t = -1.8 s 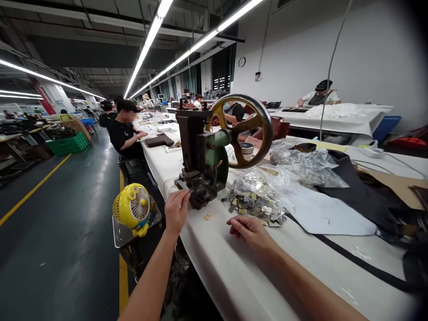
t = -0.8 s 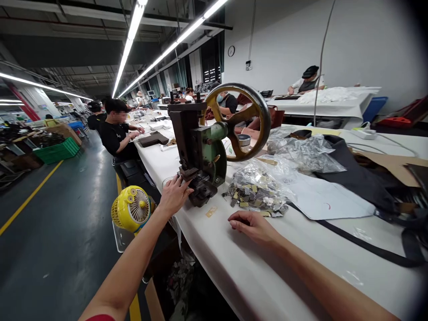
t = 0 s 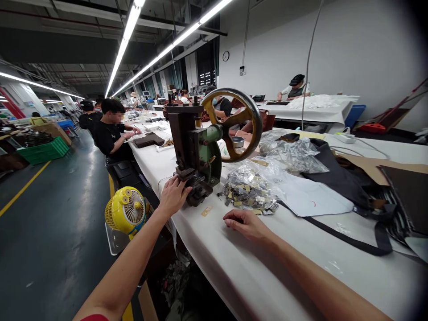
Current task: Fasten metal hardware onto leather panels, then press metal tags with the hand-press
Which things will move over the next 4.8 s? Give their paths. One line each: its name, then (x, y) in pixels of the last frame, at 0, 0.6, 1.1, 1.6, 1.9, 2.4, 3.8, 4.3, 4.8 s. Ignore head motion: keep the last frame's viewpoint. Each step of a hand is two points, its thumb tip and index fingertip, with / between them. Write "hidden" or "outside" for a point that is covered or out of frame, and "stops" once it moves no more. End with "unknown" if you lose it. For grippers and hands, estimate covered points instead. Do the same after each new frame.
small metal tag: hidden hidden hidden (179, 183) (178, 182) (170, 225) hidden hidden hidden
small metal tag: hidden hidden hidden hidden hidden (218, 180) (180, 183) hidden hidden
left hand: (189, 187)/(190, 177) (187, 187)/(185, 174) (183, 187)/(181, 179) (184, 183)/(183, 179) (182, 179)/(183, 182) (175, 223)/(174, 219) (184, 181)/(182, 180) (186, 184)/(188, 179) (189, 191)/(188, 179)
right hand: (226, 220)/(224, 223) (227, 193)/(225, 194) (246, 140)/(253, 133) (240, 106)/(249, 94) (227, 160)/(220, 151) (224, 185)/(217, 180) (213, 205)/(210, 206) stops

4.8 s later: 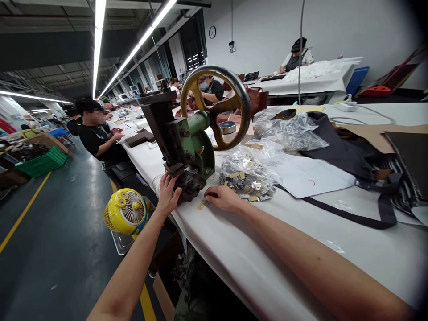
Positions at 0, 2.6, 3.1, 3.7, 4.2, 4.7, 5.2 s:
small metal tag: hidden hidden (210, 190) (171, 181) hidden hidden hidden
left hand: (180, 188)/(179, 174) (169, 180)/(172, 183) (186, 210)/(181, 200) (172, 183)/(173, 178) (176, 182)/(179, 174) (181, 185)/(180, 172) (174, 185)/(172, 177)
right hand: (207, 198)/(204, 199) (224, 175)/(215, 175) (213, 190)/(210, 190) (215, 204)/(209, 204) (213, 204)/(209, 204) (213, 204)/(209, 203) (220, 111)/(220, 108)

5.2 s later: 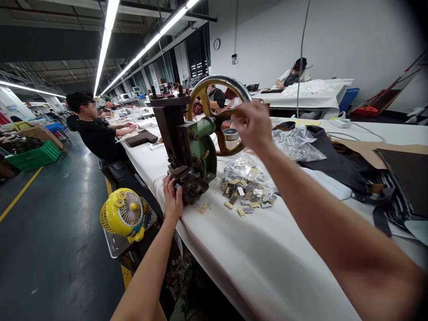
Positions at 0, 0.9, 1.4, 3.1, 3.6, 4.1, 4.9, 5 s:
small metal tag: hidden (174, 182) (162, 205) hidden hidden hidden hidden hidden
left hand: (178, 188)/(176, 179) (179, 179)/(178, 181) (160, 201)/(160, 202) unknown
right hand: (230, 118)/(229, 115) (227, 104)/(235, 79) (232, 199)/(227, 190) (231, 210)/(230, 210) (236, 211)/(231, 215) (247, 195)/(243, 200) (225, 209)/(223, 212) (226, 209)/(223, 212)

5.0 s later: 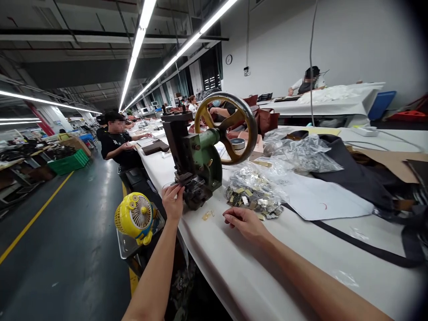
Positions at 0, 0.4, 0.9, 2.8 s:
left hand: (182, 187)/(183, 186) (184, 190)/(187, 184) (191, 195)/(189, 181) (171, 200)/(173, 203)
right hand: (226, 216)/(224, 219) (225, 215)/(223, 219) (225, 216)/(223, 220) (237, 215)/(240, 214)

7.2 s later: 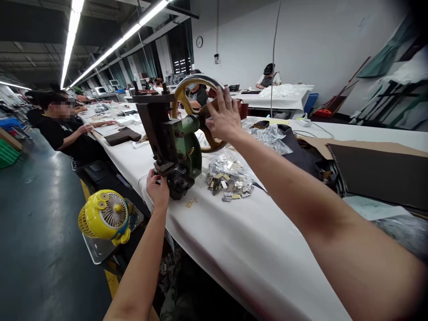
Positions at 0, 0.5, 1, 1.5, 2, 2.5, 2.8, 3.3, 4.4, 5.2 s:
small metal tag: hidden (212, 189) (187, 201) (161, 182) (165, 175) hidden hidden hidden (160, 178) (160, 178)
left hand: (163, 174)/(164, 177) (161, 218)/(160, 215) (185, 201)/(188, 198) (161, 187)/(161, 182) (166, 177)/(169, 174) (164, 181)/(170, 172) (162, 184)/(163, 174) (163, 184)/(162, 176) (164, 173)/(166, 178) (165, 172)/(166, 175)
right hand: (207, 125)/(206, 103) (219, 189)/(213, 189) (209, 164)/(204, 159) (224, 115)/(230, 108) (214, 142)/(224, 138) (216, 133)/(224, 126) (212, 88)/(218, 88) (227, 114)/(224, 118) (226, 128)/(227, 118) (183, 179)/(180, 171)

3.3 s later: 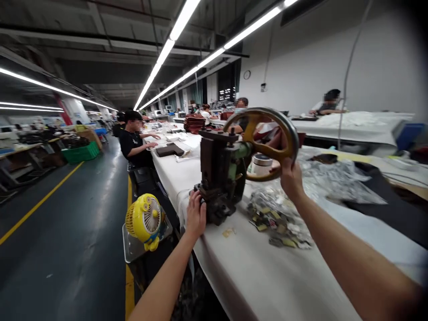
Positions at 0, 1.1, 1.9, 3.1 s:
left hand: (203, 206)/(203, 197) (206, 195)/(206, 200) (206, 194)/(207, 197) (201, 201)/(201, 199)
right hand: (287, 149)/(279, 151) (285, 164)/(286, 152) (227, 206)/(222, 196) (275, 282)/(264, 278)

